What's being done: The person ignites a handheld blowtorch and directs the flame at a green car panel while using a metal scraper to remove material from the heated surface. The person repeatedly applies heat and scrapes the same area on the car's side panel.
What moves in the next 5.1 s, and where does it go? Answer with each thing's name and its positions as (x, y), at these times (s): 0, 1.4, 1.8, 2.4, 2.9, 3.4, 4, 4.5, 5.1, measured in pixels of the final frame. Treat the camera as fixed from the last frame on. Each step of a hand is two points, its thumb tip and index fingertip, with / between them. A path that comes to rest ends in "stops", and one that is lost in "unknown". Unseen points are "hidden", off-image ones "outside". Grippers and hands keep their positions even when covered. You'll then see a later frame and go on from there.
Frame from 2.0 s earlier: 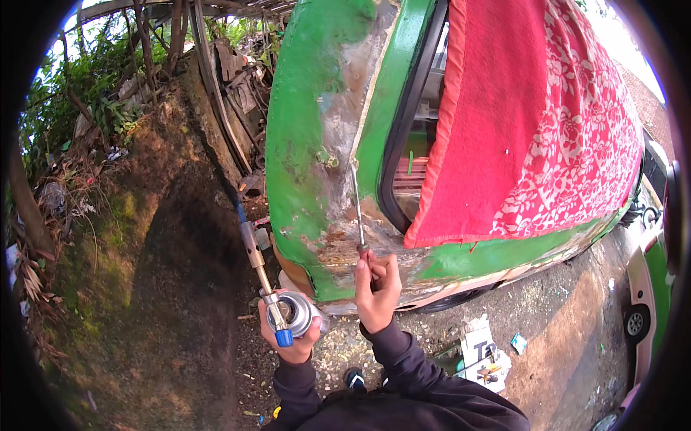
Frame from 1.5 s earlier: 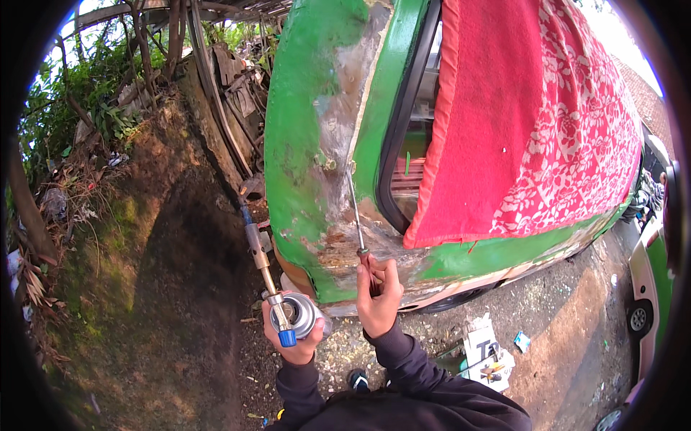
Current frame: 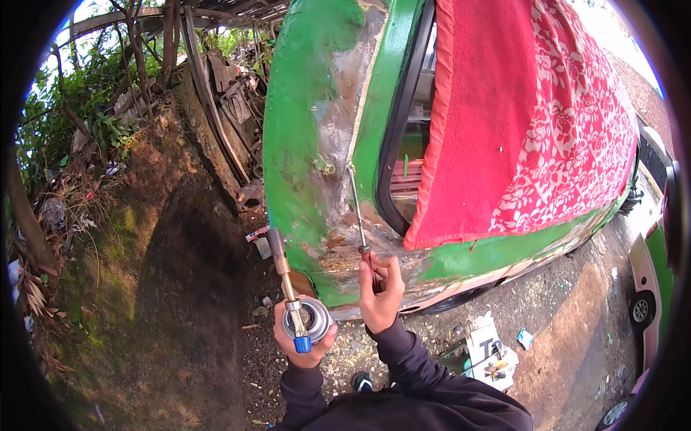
gas blowtorch with blue knob: (296, 311) (303, 312) (314, 309) (333, 296) (330, 294) (330, 296) (327, 299) (336, 282) (281, 294)
red-handled metal scraper: (361, 231) (366, 221) (360, 230) (364, 227) (359, 222) (362, 224) (370, 233) (367, 230) (365, 216)
left hand: (335, 324)/(302, 298) (338, 330)/(307, 302) (345, 329)/(315, 297) (357, 325)/(332, 291) (356, 323)/(330, 290) (356, 324)/(330, 290) (353, 327)/(327, 292) (361, 314)/(335, 279) (320, 316)/(291, 290)
right hand: (362, 265)/(371, 266) (363, 257)/(372, 259) (362, 261)/(371, 263) (364, 258)/(374, 261) (362, 258)/(373, 261) (363, 260)/(373, 263) (372, 267)/(376, 266) (374, 263)/(369, 274) (367, 249)/(365, 261)

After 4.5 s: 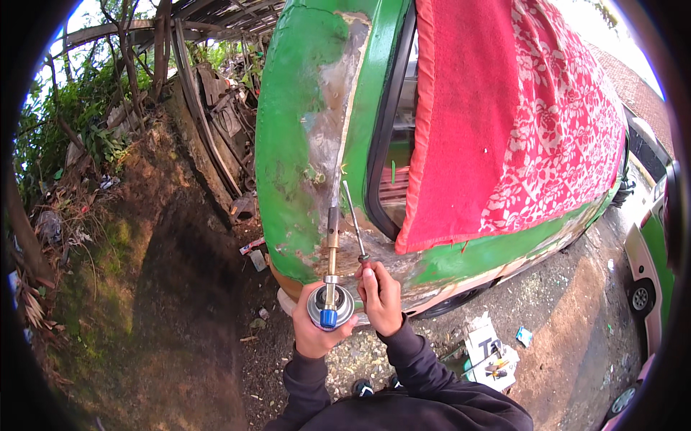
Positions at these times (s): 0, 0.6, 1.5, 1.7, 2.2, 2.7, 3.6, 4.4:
gas blowtorch with blue knob: (330, 289) (278, 302) (282, 309) (289, 310) (290, 306) (297, 308) (332, 275) (291, 299)
red-handled metal scraper: (358, 237) (356, 223) (355, 228) (355, 236) (355, 223) (356, 233) (363, 237) (359, 225)
left hand: (356, 319)/(329, 285) (317, 322)/(287, 298) (321, 326)/(291, 302) (327, 327)/(298, 302) (329, 325)/(299, 299) (333, 329)/(304, 301) (360, 307)/(333, 275) (331, 318)/(299, 292)
right hand: (367, 268)/(362, 280) (359, 256)/(358, 267) (358, 260)/(356, 266) (359, 264)/(356, 269) (360, 255)/(358, 268) (362, 259)/(359, 270) (373, 264)/(369, 283) (368, 252)/(362, 269)

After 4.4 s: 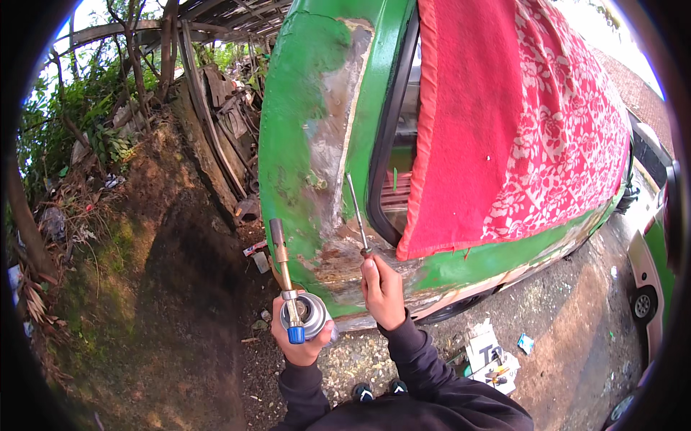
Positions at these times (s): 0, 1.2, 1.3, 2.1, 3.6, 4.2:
gas blowtorch with blue knob: (292, 303) (299, 292) (295, 294) (271, 303) (270, 314) (260, 320)
red-handled metal scraper: (361, 231) (354, 235) (354, 238) (356, 234) (340, 237) (342, 232)
left hand: (330, 322)/(300, 295) (337, 319)/(307, 288) (334, 321)/(304, 290) (312, 323)/(284, 299) (310, 333)/(282, 311) (303, 333)/(272, 310)
right hand: (369, 258)/(364, 275) (362, 266)/(357, 283) (361, 269)/(356, 286) (362, 263)/(359, 277) (339, 268)/(330, 285) (339, 261)/(328, 279)

